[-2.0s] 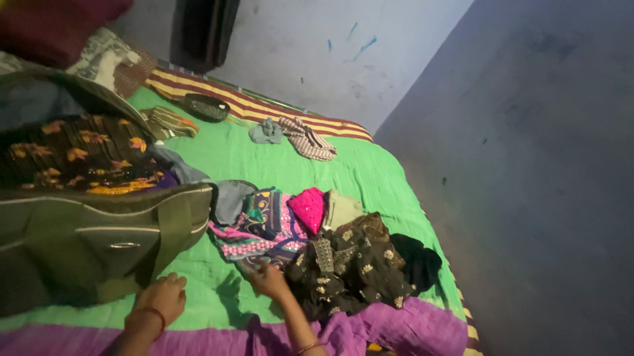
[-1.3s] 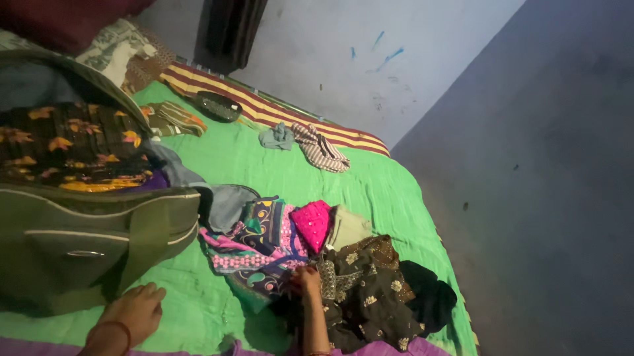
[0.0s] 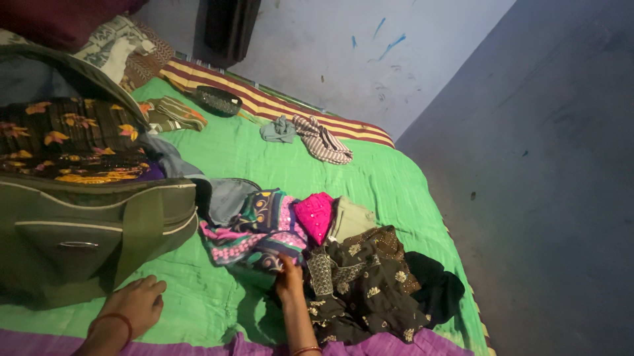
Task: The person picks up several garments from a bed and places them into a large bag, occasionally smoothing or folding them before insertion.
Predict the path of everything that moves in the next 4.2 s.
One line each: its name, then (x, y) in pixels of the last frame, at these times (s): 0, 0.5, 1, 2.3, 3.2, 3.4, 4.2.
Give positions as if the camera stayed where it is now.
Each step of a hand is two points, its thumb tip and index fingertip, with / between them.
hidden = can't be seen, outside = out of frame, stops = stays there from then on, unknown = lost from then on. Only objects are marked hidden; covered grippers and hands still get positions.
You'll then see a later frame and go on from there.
navy patterned saree with pink and teal border: (256, 237) (230, 247) (239, 246) (239, 249) (245, 246) (248, 224) (290, 282)
left hand: (158, 299)/(158, 294) (158, 298)/(157, 294) (157, 296)/(158, 290) (164, 296)/(165, 290) (252, 221)/(258, 212) (260, 165)/(263, 163) (319, 321)/(327, 309)
right hand: (280, 254)/(282, 249) (250, 252)/(240, 268) (299, 254)/(287, 245) (276, 262)/(275, 250) (289, 252)/(281, 242) (298, 246)/(289, 241) (297, 258)/(286, 251)

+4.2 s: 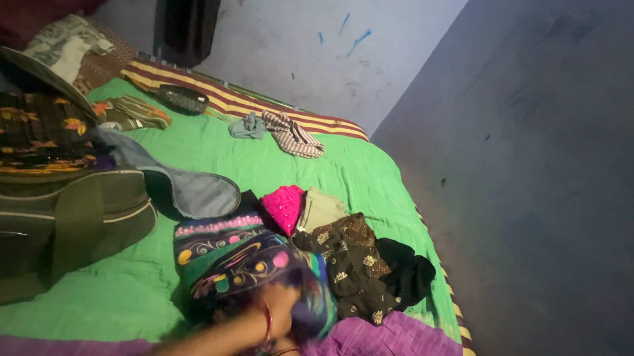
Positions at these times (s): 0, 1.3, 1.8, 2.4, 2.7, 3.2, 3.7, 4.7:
navy patterned saree with pink and teal border: (250, 277) (227, 280) (228, 275) (251, 269) (259, 249) (62, 70) (24, 145) outside
left hand: (283, 314)/(292, 302) (229, 274)/(237, 274) (223, 222)/(221, 242) (218, 288)/(219, 280) (205, 241)/(212, 223) outside outside outside
right hand: (265, 257)/(255, 251) (264, 273)/(270, 255) (272, 268)/(269, 253) (295, 250)/(285, 249) (332, 235)/(317, 230) outside (145, 173)/(146, 177) (77, 186)/(101, 149)

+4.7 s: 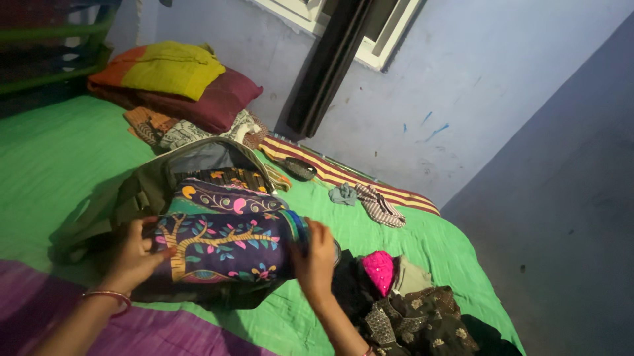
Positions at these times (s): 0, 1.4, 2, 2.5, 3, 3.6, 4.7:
navy patterned saree with pink and teal border: (226, 237) (223, 219) (229, 220) (218, 223) (234, 167) (248, 210) (238, 228)
left hand: (173, 250)/(156, 220) (185, 211)/(172, 221) (219, 219)/(221, 203) (227, 232)/(228, 226) (221, 160)/(205, 157) (246, 218)/(248, 214) (198, 233)/(191, 214)
right hand: (295, 241)/(313, 219) (267, 204)/(269, 183) (264, 253)/(276, 223) (256, 254)/(272, 256) (241, 240)/(243, 242) (200, 253)/(204, 239) (268, 239)/(268, 230)

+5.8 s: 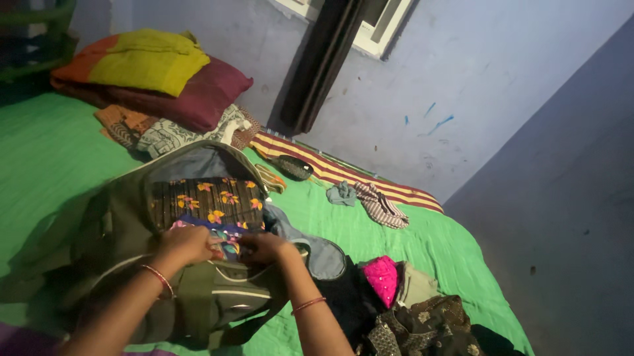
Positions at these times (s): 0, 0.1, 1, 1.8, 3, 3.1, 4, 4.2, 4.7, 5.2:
navy patterned saree with pink and teal border: (220, 240) (224, 239) (220, 241) (232, 243) (231, 245) (231, 243) (230, 242) (227, 245) (234, 241) (226, 245)
left hand: (218, 263)/(202, 254) (217, 250)/(205, 235) (189, 237)/(192, 225) (207, 244)/(188, 251) (196, 247)/(191, 240) (197, 247)/(191, 239) (197, 244)/(190, 236) (198, 247)/(190, 243) (209, 253)/(195, 254) (209, 259)/(191, 257)
right hand: (240, 263)/(235, 243) (239, 255)/(244, 228) (230, 234)/(235, 233) (210, 258)/(214, 235) (212, 263)/(219, 237) (212, 262)/(220, 236) (229, 246)/(233, 234) (231, 253)/(245, 228) (212, 264)/(216, 244) (213, 263)/(242, 221)

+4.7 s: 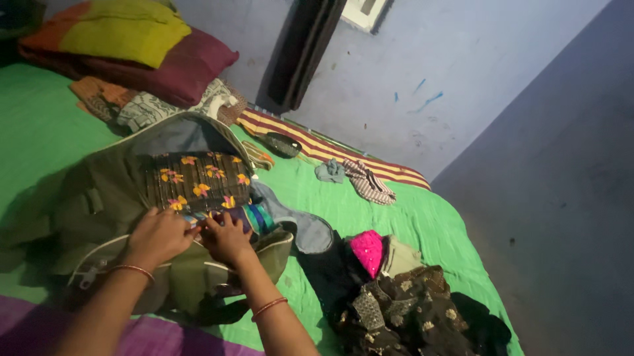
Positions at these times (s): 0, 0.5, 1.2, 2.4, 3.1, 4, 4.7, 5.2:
navy patterned saree with pink and teal border: (223, 219) (215, 222) (214, 231) (222, 222) (227, 228) (219, 223) stops
black garment with gold embroidery: (404, 314) (404, 314) (404, 314) (404, 314) (404, 314) (415, 334) (398, 330) (317, 285)
left hand: (198, 230)/(184, 232) (198, 236)/(180, 235) (198, 242)/(183, 240) (199, 231)/(183, 231) (197, 239)/(190, 228) (301, 293)/(309, 272) (314, 296)/(310, 248) (291, 245)/(296, 240)
right hand: (202, 242)/(205, 222) (203, 241)/(231, 200) (199, 252)/(224, 216) (205, 240)/(211, 225) (209, 244)/(214, 238) (338, 286)/(353, 274) (353, 264)/(340, 259) (339, 262)/(345, 230)

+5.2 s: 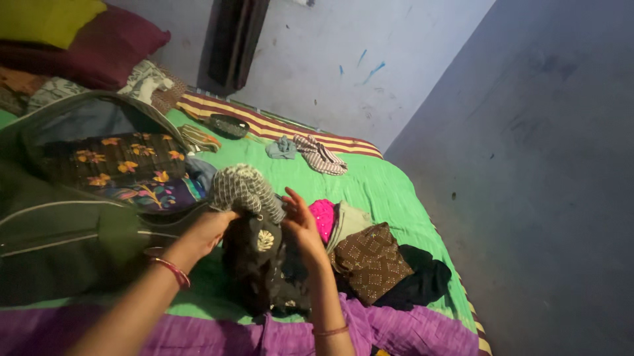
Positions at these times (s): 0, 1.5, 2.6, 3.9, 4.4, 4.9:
black garment with gold embroidery: (263, 242) (261, 251) (258, 257) (272, 268) (275, 253) (272, 256)
left hand: (239, 213)/(244, 208) (272, 225)/(269, 208) (260, 199)/(267, 192) (242, 237)/(215, 228) (214, 203)/(207, 189) (289, 198)/(290, 195)
right hand: (284, 220)/(289, 191) (284, 215)/(292, 197) (276, 241)/(272, 226) (321, 240)/(322, 225) (340, 212)/(343, 218) (301, 202)/(306, 194)

